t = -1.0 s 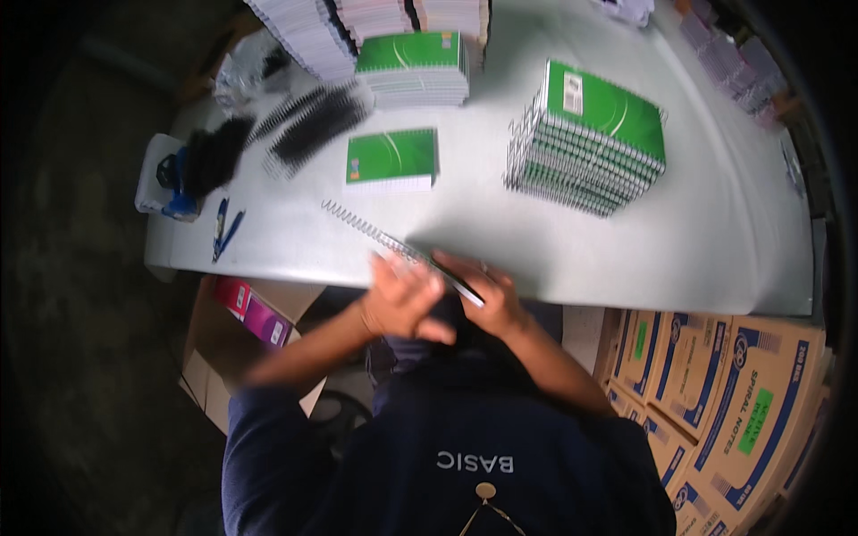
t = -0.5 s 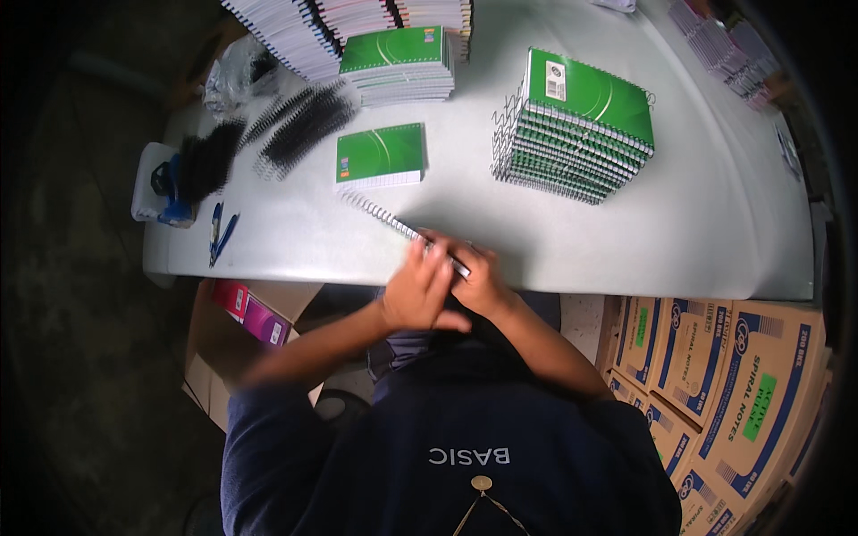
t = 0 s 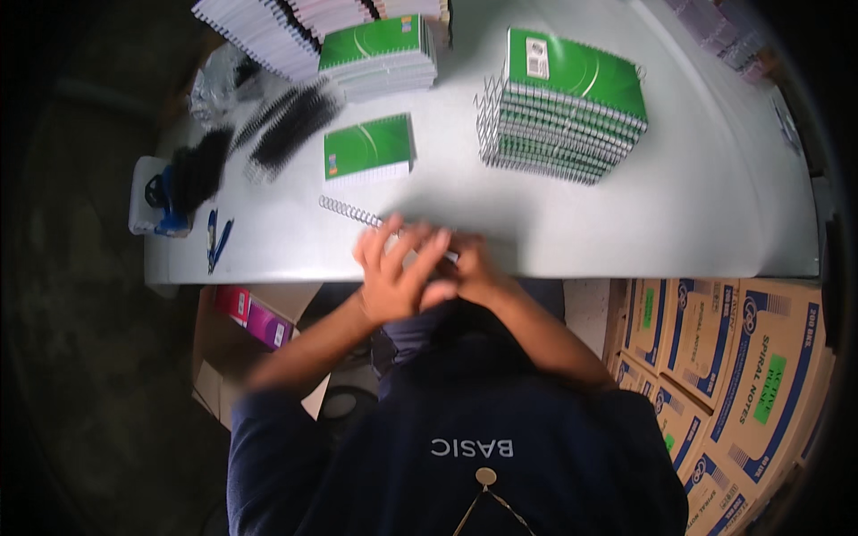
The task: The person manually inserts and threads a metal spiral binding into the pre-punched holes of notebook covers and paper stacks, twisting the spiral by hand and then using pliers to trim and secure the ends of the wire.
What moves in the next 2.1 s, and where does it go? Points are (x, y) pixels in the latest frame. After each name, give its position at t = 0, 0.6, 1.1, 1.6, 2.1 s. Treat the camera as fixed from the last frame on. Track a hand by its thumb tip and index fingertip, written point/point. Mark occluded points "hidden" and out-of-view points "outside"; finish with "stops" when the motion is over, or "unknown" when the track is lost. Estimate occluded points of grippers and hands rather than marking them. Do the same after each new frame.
left hand: (457, 288)/(437, 236) (461, 312)/(442, 237) (434, 240)/(438, 224) (437, 241)/(433, 216) (451, 233)/(451, 212)
right hand: (424, 260)/(415, 236) (424, 255)/(410, 226) (427, 246)/(419, 227) stops

